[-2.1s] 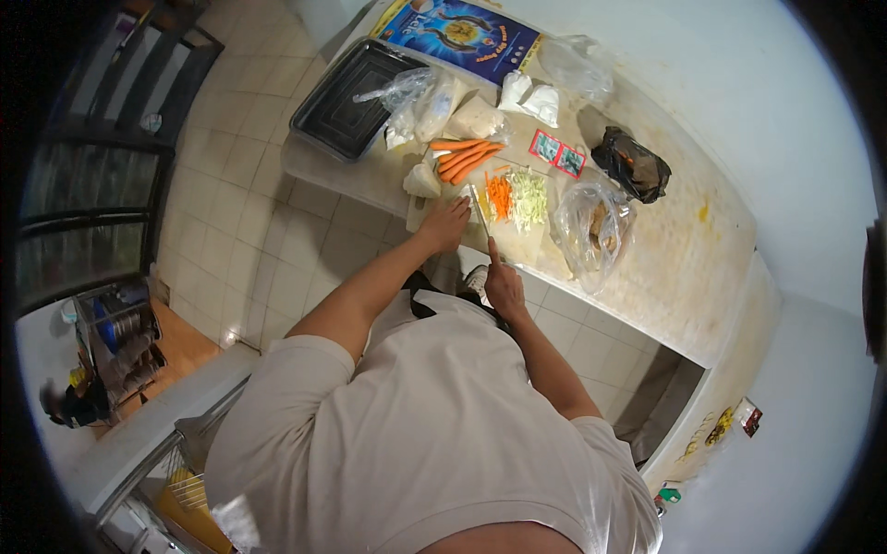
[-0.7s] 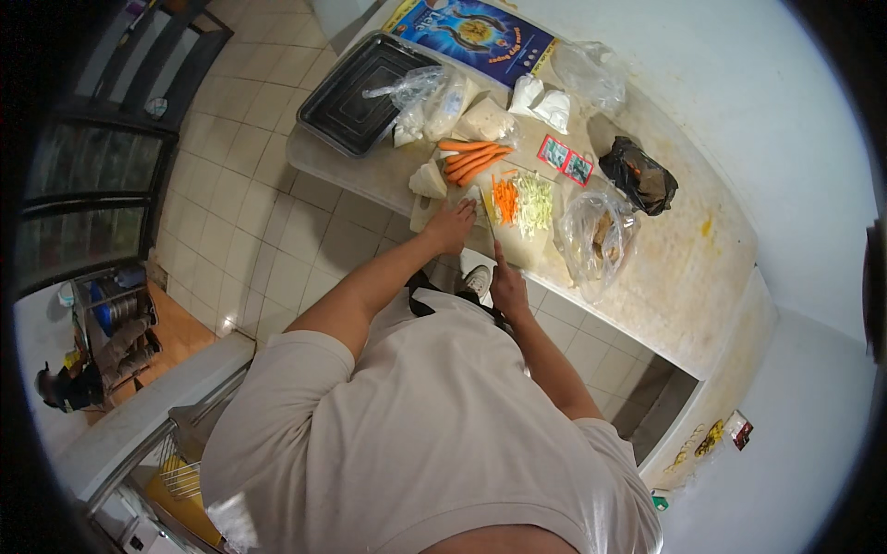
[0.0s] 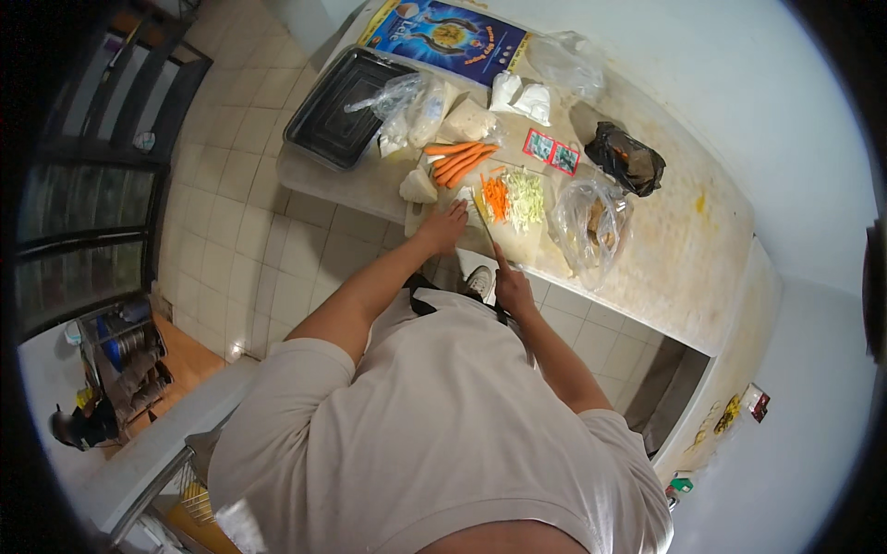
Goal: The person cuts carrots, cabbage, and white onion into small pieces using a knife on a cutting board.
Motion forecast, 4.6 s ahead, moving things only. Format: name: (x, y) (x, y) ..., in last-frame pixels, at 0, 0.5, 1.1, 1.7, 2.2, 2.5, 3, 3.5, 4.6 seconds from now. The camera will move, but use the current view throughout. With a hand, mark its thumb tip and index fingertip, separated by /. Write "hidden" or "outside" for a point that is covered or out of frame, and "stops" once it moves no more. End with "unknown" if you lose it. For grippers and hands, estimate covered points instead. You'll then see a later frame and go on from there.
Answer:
left hand: (450, 241)/(462, 214) (446, 244)/(464, 218) (449, 240)/(466, 212) (449, 245)/(464, 213) (449, 243)/(464, 210) (448, 242)/(463, 211) (449, 246)/(469, 220) (454, 239)/(468, 218) (456, 222)/(463, 198)

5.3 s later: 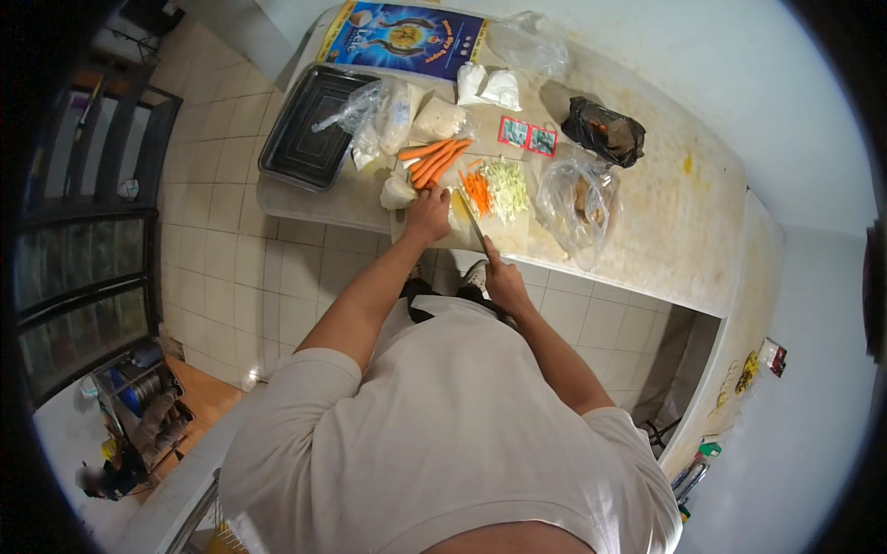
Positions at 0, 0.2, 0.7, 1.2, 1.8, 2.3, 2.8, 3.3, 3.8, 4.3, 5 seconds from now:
left hand: (440, 218)/(443, 190) (441, 217)/(441, 191) (444, 222)/(448, 200) (445, 223)/(454, 198) (443, 227)/(452, 203) (443, 231)/(449, 203) (437, 236)/(449, 206) (434, 237)/(448, 206) (439, 231)/(448, 209) (436, 244)/(449, 207) (436, 233)/(447, 210)

